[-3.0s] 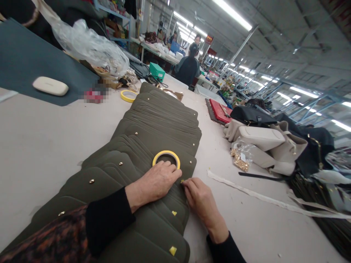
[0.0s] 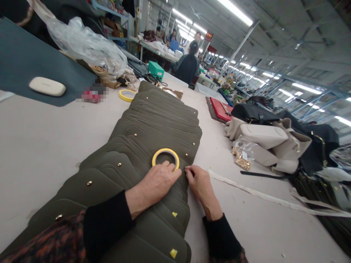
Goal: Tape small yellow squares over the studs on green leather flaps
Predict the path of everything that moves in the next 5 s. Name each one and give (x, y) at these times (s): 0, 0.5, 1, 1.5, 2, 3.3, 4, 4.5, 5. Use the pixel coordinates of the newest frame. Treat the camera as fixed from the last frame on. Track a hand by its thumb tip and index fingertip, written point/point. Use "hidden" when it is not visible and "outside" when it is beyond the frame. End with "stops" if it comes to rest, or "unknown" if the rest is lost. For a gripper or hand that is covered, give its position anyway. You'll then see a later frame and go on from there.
left hand: (173, 176)/(174, 178) (171, 172)/(172, 175) (168, 174)/(170, 176) (175, 175)/(184, 160) (173, 175)/(173, 176) (171, 173)/(171, 175) (173, 171)/(174, 172) (171, 169)/(180, 167) (175, 176)/(184, 164)
right hand: (188, 170)/(184, 171) (189, 176)/(185, 176) (188, 155)/(190, 155) (184, 176)/(179, 170) (183, 178)/(178, 178) (185, 169)/(185, 164) (182, 170)/(179, 171) (188, 176)/(183, 172) (184, 177)/(177, 176)

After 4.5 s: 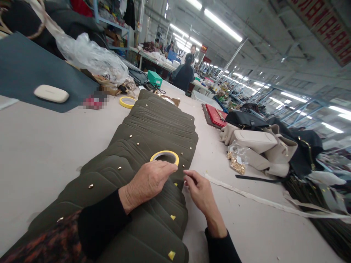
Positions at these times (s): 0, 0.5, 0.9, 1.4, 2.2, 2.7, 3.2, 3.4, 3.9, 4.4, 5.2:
left hand: (170, 172)/(178, 170) (174, 178)/(182, 167) (174, 175)/(175, 178) (171, 177)/(171, 178) (174, 174)/(175, 175) (175, 172)/(175, 174) (171, 169)/(175, 169) (169, 169)/(173, 169) (168, 168)/(176, 166) (169, 171)/(176, 159) (172, 167)/(172, 170)
right hand: (186, 179)/(181, 175) (182, 179)/(175, 179) (182, 178)/(178, 178) (187, 169)/(185, 171) (190, 166)/(190, 166) (182, 166)/(179, 167) (182, 168)/(179, 167) (179, 165)/(178, 165) (185, 157)/(186, 154) (181, 173)/(176, 167) (179, 166)/(176, 168)

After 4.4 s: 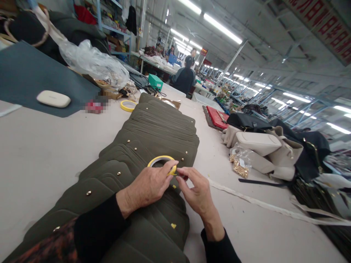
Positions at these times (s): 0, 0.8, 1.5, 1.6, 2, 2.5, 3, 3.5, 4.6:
left hand: (170, 177)/(177, 163) (172, 173)/(173, 175) (171, 178)/(171, 179) (170, 177)/(171, 179) (168, 175)/(170, 178) (170, 175)/(171, 178) (170, 174)/(180, 160) (171, 177)/(177, 173) (170, 179)/(170, 181)
right hand: (181, 179)/(176, 173) (179, 171)/(177, 173) (178, 177)/(177, 180) (178, 177)/(176, 180) (182, 176)/(182, 173) (177, 178)/(175, 181) (183, 176)/(180, 171) (181, 179)/(175, 179) (182, 168)/(182, 164)

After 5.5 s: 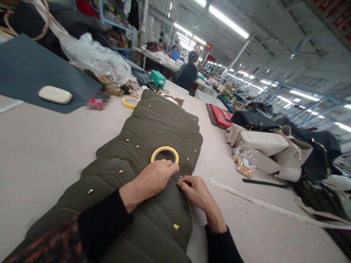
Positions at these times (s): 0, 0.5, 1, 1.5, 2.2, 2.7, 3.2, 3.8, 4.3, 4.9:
yellow tape roll: (165, 156) (166, 162) (168, 161) (166, 164) (164, 162) (167, 160) (163, 163) (164, 160) (168, 161) (169, 164)
left hand: (173, 172)/(175, 174) (176, 177)/(185, 164) (178, 179)/(177, 182) (173, 180)/(173, 183) (171, 176)/(173, 178) (172, 177)/(175, 178) (172, 180)/(173, 182) (176, 174)/(175, 176) (177, 176)/(182, 175) (176, 182)/(183, 175)
right hand: (181, 180)/(178, 185) (184, 177)/(177, 176) (186, 173)/(185, 176) (186, 177)/(183, 181) (185, 175)/(184, 169) (183, 175)/(180, 177) (180, 186)/(177, 192) (181, 186)/(176, 187) (189, 177)/(186, 175) (184, 183)/(179, 184)

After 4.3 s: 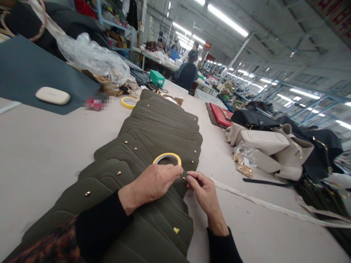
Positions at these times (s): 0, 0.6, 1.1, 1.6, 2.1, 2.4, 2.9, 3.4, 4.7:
yellow tape roll: (167, 161) (168, 165) (167, 164) (165, 166) (166, 166) (166, 166) (169, 162) (170, 169) (166, 168)
left hand: (176, 176)/(181, 175) (175, 183)/(182, 176) (177, 180)/(176, 184) (174, 183)/(174, 186) (173, 182)/(174, 185) (175, 181)/(174, 183) (176, 179)/(179, 181) (179, 184)/(186, 171) (176, 184)/(175, 185)
right hand: (188, 177)/(185, 176) (183, 183)/(178, 185) (184, 178)/(182, 181) (186, 178)/(185, 181) (185, 178)/(185, 173) (186, 182)/(182, 182) (181, 188)/(178, 194) (186, 185)/(181, 183) (188, 181)/(185, 185)

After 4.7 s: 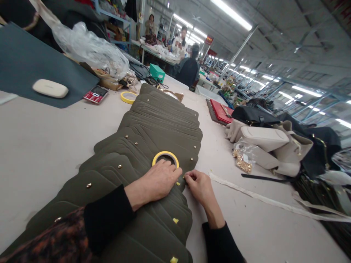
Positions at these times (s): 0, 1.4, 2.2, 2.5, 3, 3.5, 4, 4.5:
yellow tape roll: (166, 162) (170, 162) (172, 165) (168, 163) (168, 163) (167, 161) (172, 161) (171, 161)
left hand: (176, 178)/(175, 179) (180, 177)/(190, 162) (181, 179)/(180, 183) (176, 179)/(176, 181) (175, 178)/(175, 181) (175, 175)/(177, 178) (179, 175)/(187, 169) (179, 176)/(185, 171)
right hand: (187, 176)/(185, 179) (188, 180)/(184, 173) (191, 172)/(190, 175) (189, 175)/(188, 179) (190, 174)/(189, 171) (187, 174)/(184, 177) (191, 175)/(187, 172) (189, 177)/(182, 177)

